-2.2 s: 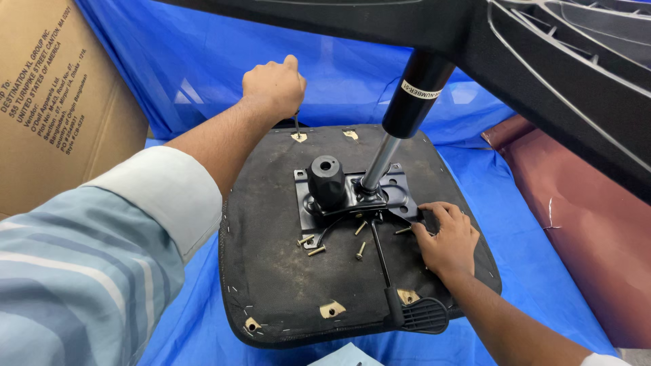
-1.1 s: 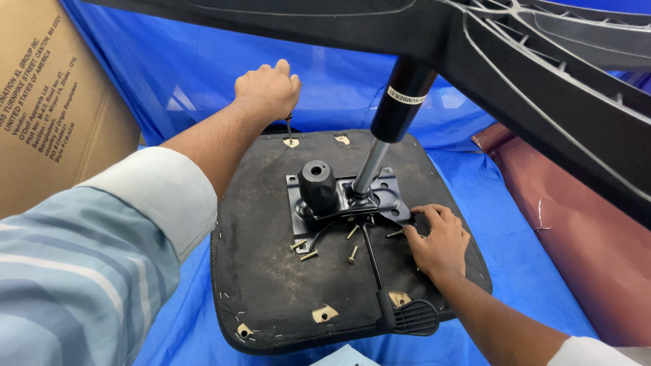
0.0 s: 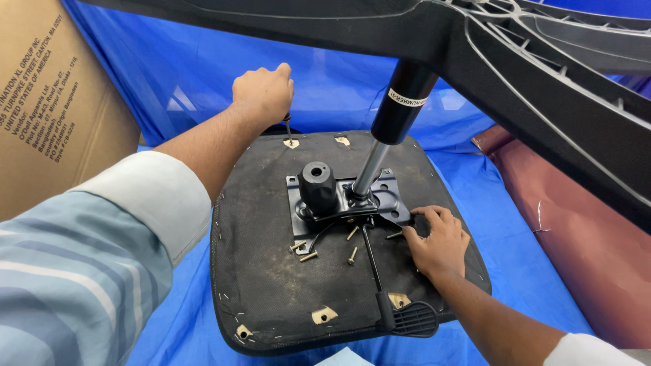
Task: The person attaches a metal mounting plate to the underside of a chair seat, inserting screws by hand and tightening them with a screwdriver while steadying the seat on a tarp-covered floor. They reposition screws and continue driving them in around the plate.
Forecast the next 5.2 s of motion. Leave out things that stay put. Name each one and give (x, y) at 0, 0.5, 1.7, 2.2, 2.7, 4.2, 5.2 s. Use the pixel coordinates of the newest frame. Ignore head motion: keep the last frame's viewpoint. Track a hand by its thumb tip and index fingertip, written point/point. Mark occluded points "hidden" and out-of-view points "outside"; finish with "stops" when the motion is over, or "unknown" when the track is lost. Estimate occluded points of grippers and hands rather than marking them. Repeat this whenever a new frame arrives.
left hand: (290, 84)/(279, 85) (296, 87)/(283, 91) (290, 85)/(278, 81) (289, 87)/(275, 81) (293, 85)/(279, 85) (295, 83)/(277, 88) (280, 76)/(264, 78)

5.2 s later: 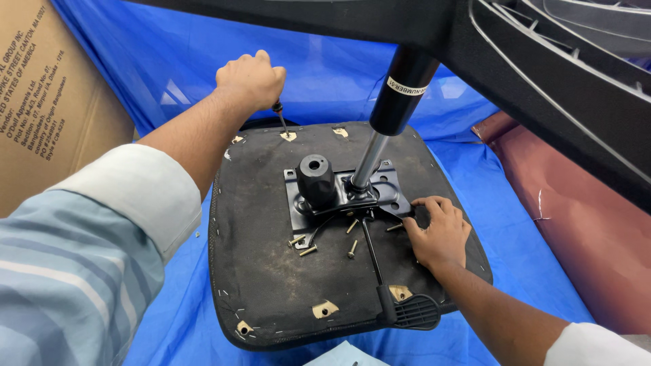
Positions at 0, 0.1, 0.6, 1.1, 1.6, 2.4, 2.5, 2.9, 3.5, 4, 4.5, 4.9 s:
left hand: (276, 69)/(260, 71) (273, 72)/(260, 72) (274, 74)/(262, 75) (282, 74)/(269, 74) (290, 71)/(273, 77) (289, 76)/(276, 79) (287, 78)/(273, 81) (288, 77)/(273, 82) (291, 80)/(276, 79) (284, 73)/(271, 76) (291, 72)/(278, 75) (289, 72)/(277, 76)

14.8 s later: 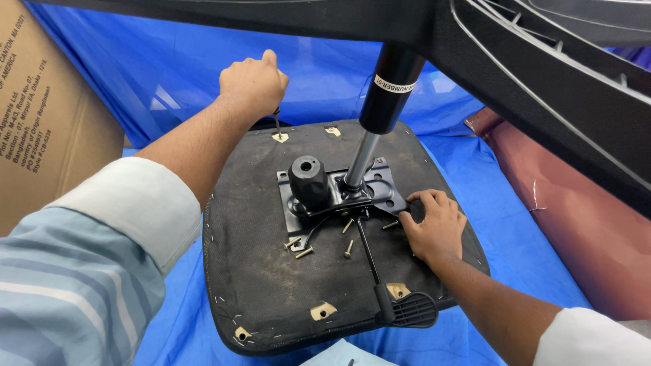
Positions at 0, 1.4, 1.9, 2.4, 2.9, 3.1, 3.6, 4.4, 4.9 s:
screwdriver with dark patterned handle: (276, 112) (273, 109) (279, 114) (277, 114) (275, 117) (276, 112) (277, 112) (257, 110) (241, 204)
left hand: (278, 73)/(266, 74) (272, 72)/(260, 75) (287, 79)/(273, 81) (278, 77)/(271, 80) (279, 78)/(266, 74) (278, 76)/(265, 75) (282, 74)/(266, 79) (249, 78)/(241, 90) (244, 219)/(234, 199)

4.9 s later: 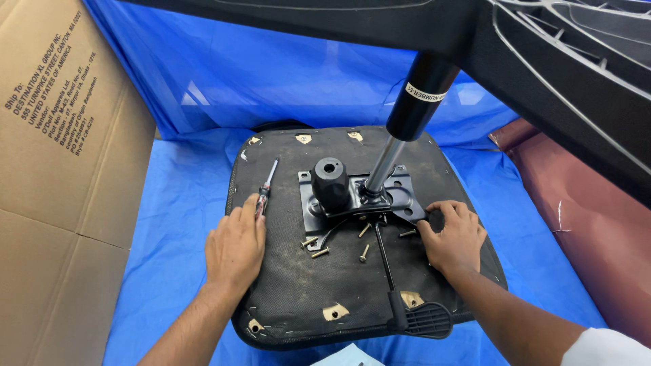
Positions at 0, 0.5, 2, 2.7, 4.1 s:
screwdriver with dark patterned handle: (262, 200) (293, 203) stops
left hand: (264, 215)/(255, 195) (285, 163)/(281, 150) (305, 137)/(293, 136) (307, 138)/(294, 131) (312, 137)/(294, 136)

